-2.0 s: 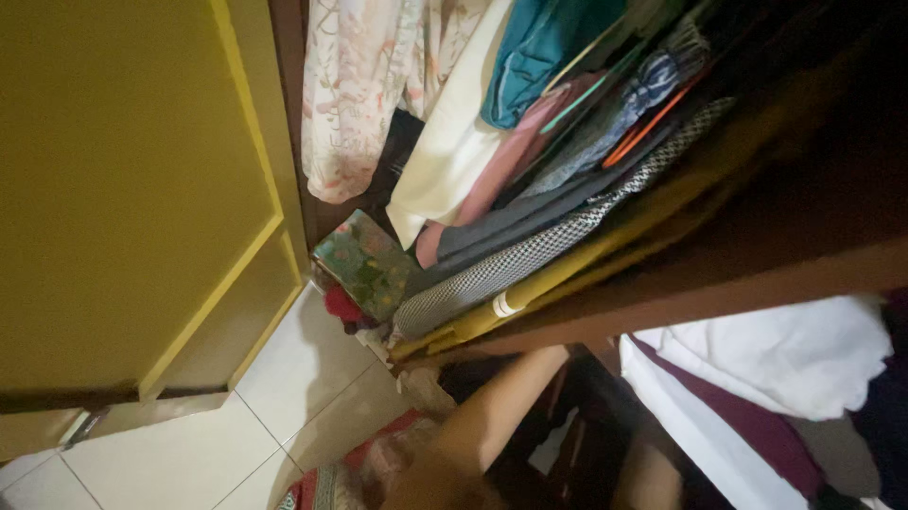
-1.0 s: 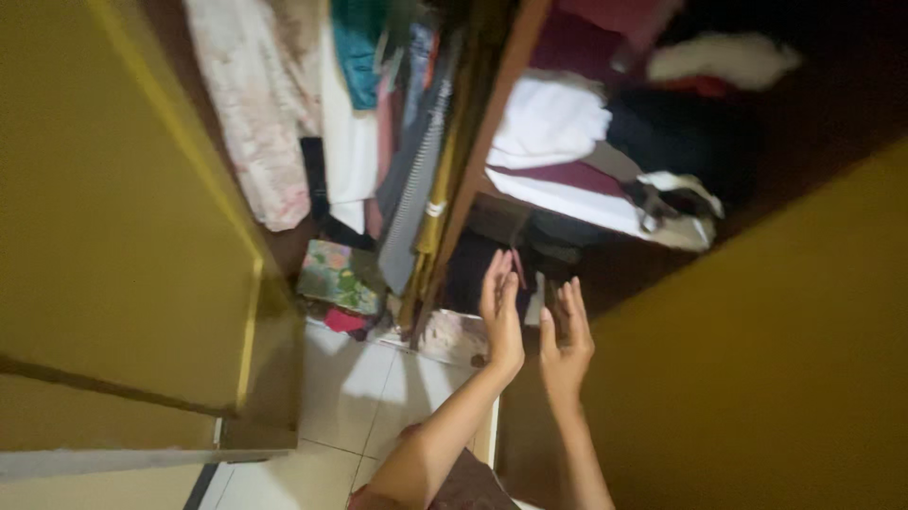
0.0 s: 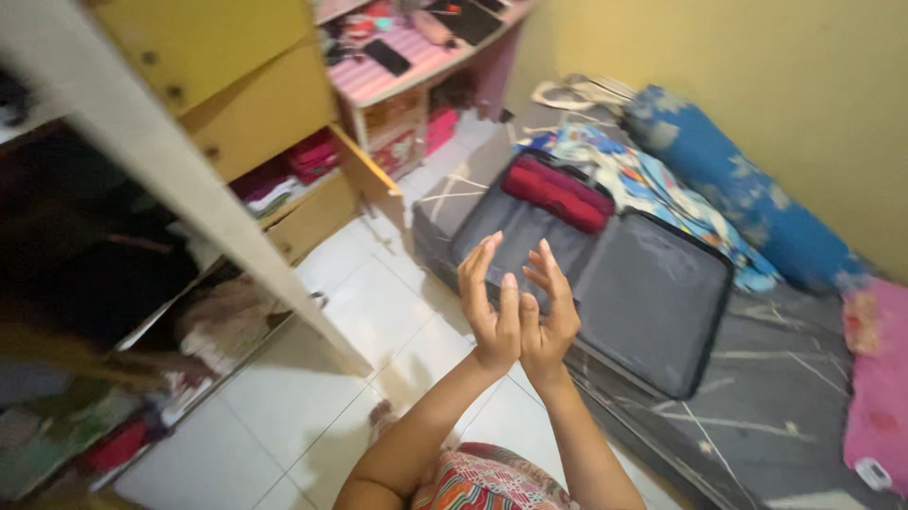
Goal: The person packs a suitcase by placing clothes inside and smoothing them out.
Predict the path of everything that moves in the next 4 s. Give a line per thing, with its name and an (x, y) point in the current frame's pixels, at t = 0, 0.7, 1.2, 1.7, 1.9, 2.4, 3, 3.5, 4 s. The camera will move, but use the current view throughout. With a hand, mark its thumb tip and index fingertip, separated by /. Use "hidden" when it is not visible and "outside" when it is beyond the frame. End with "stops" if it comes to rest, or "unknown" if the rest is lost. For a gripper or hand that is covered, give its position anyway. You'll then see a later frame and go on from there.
red Prada T-shirt: (553, 197) (553, 197) (553, 197) (553, 197) (553, 197) (660, 175) (662, 229) (779, 330) (887, 384)
left hand: (508, 280)/(493, 242) (735, 327)/(739, 296) (644, 274)/(627, 245) (580, 270)/(568, 257) (571, 272)/(560, 263) (561, 286)/(552, 282) (554, 290)/(557, 298) (621, 311)/(637, 318) (648, 336)/(668, 338)
right hand: (528, 292)/(549, 252) (747, 344)/(765, 319) (692, 285)/(721, 266) (635, 276)/(652, 253) (621, 271)/(638, 245) (608, 285)/(622, 255) (608, 316)/(602, 301) (701, 413)/(675, 397) (769, 436)/(726, 432)

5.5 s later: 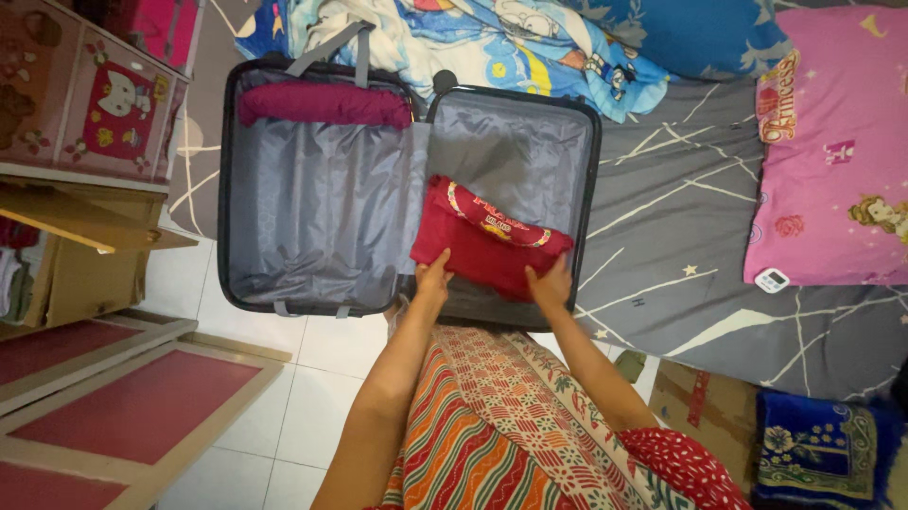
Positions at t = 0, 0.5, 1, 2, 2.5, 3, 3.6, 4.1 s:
red Prada T-shirt: (491, 242) (495, 226) (511, 201) (578, 226) (594, 224) (549, 226) (542, 234) (543, 233)
left hand: (451, 243)/(440, 241) (480, 232)/(474, 228) (535, 274)/(503, 218) (620, 288)/(608, 233) (670, 288)/(658, 235) (591, 278)/(587, 248) (523, 290)/(514, 268) (555, 212)/(570, 188)
right hand: (518, 262)/(553, 246) (495, 254)/(494, 219) (550, 198)/(543, 192) (641, 194)/(638, 188) (691, 189)/(693, 182) (596, 194)/(603, 167) (509, 226)/(529, 195) (576, 262)/(610, 246)

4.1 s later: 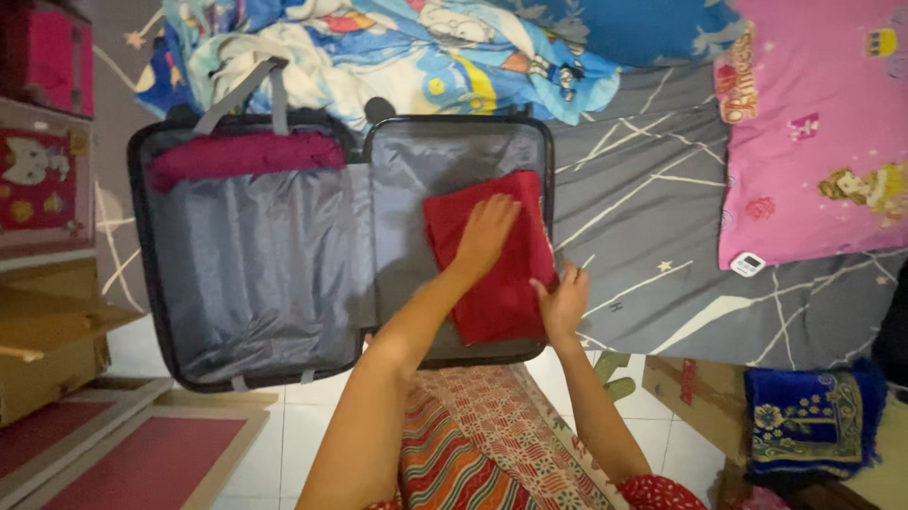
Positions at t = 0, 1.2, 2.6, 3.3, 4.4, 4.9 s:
red Prada T-shirt: (491, 258) (450, 208) (446, 263) stops
left hand: (500, 233)/(512, 206) (407, 245)/(414, 221) (375, 236)/(369, 206) (399, 323)/(387, 323) (432, 289)/(419, 256) (422, 246)/(410, 215)
right hand: (530, 282)/(561, 261) (533, 244)/(509, 217) (519, 273)/(531, 263) (512, 302)/(527, 300) (472, 294)/(481, 260) (471, 253)/(479, 219)

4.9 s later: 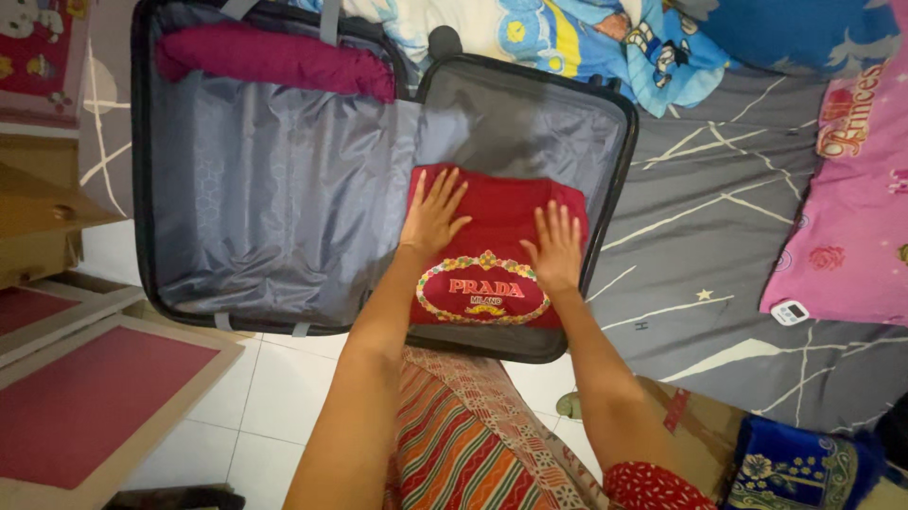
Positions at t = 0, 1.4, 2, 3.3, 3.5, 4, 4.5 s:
red Prada T-shirt: (494, 249) (489, 253) (495, 267) (486, 269) stops
left hand: (470, 221)/(465, 184) (420, 292)/(410, 283) (408, 315)/(404, 299) (411, 323)/(417, 311) stops
right hand: (520, 241)/(539, 207) (565, 289)/(558, 300) (550, 322)/(575, 313) (574, 245)/(578, 254) (553, 261)/(567, 265) (561, 276)/(568, 284) (554, 298)/(566, 302)

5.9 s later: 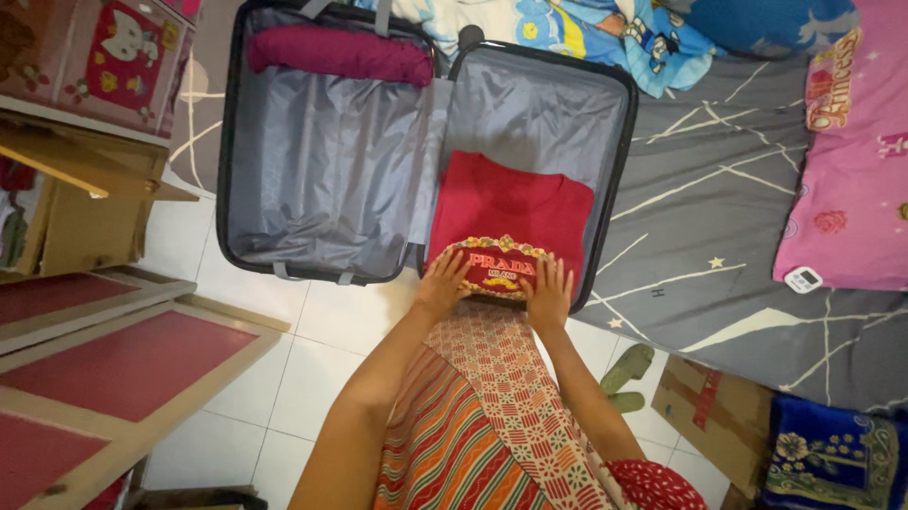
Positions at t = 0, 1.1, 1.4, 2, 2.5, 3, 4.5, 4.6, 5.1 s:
left hand: (471, 289)/(468, 259) (467, 288)/(489, 268) (471, 296)/(486, 266) (468, 298)/(481, 266) (484, 280)/(490, 250) (484, 284)/(475, 222) (438, 286)/(424, 259) (438, 286)/(427, 269) (443, 293)/(441, 285)
right hand: (521, 277)/(542, 252) (504, 295)/(523, 266) (487, 285)/(498, 258) (490, 288)/(506, 261) (520, 276)/(541, 252) (533, 258)/(559, 233) (468, 196)/(455, 188) (475, 193)/(465, 184) (480, 186)/(462, 173)

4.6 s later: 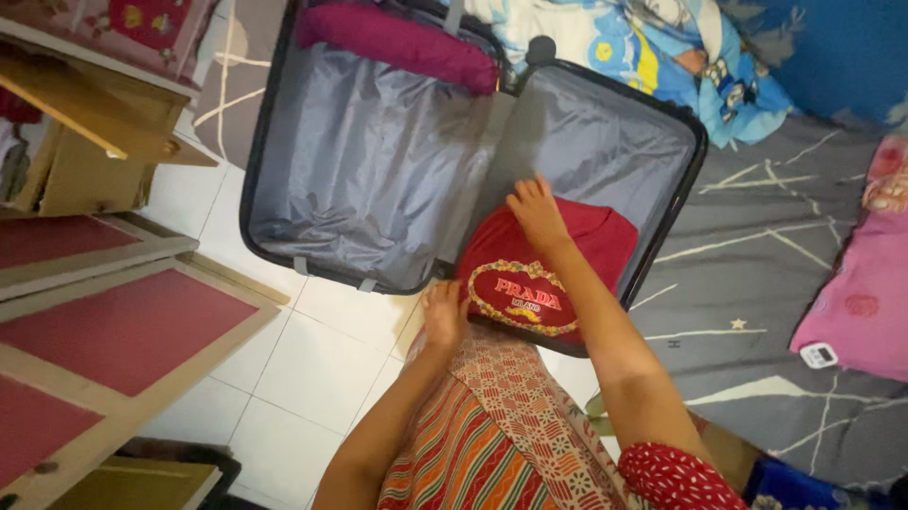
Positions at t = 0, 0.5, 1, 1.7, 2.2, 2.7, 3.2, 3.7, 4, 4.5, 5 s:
left hand: (466, 299)/(459, 280) (471, 308)/(470, 300) (466, 297)/(466, 284) (467, 293)/(454, 290) (469, 289)/(453, 290) (466, 293)/(453, 294) (464, 291)/(450, 294) (467, 291)/(455, 290) (466, 284)/(455, 281) stops
right hand: (522, 212)/(513, 201) (528, 206)/(511, 189) (519, 215)/(518, 214) (569, 273)/(587, 257) (585, 316)/(598, 318) (596, 315)/(622, 305) (590, 293)/(607, 292) (603, 289)/(617, 286) (598, 265)/(622, 263) (612, 258)/(616, 259) (601, 271)/(605, 280)

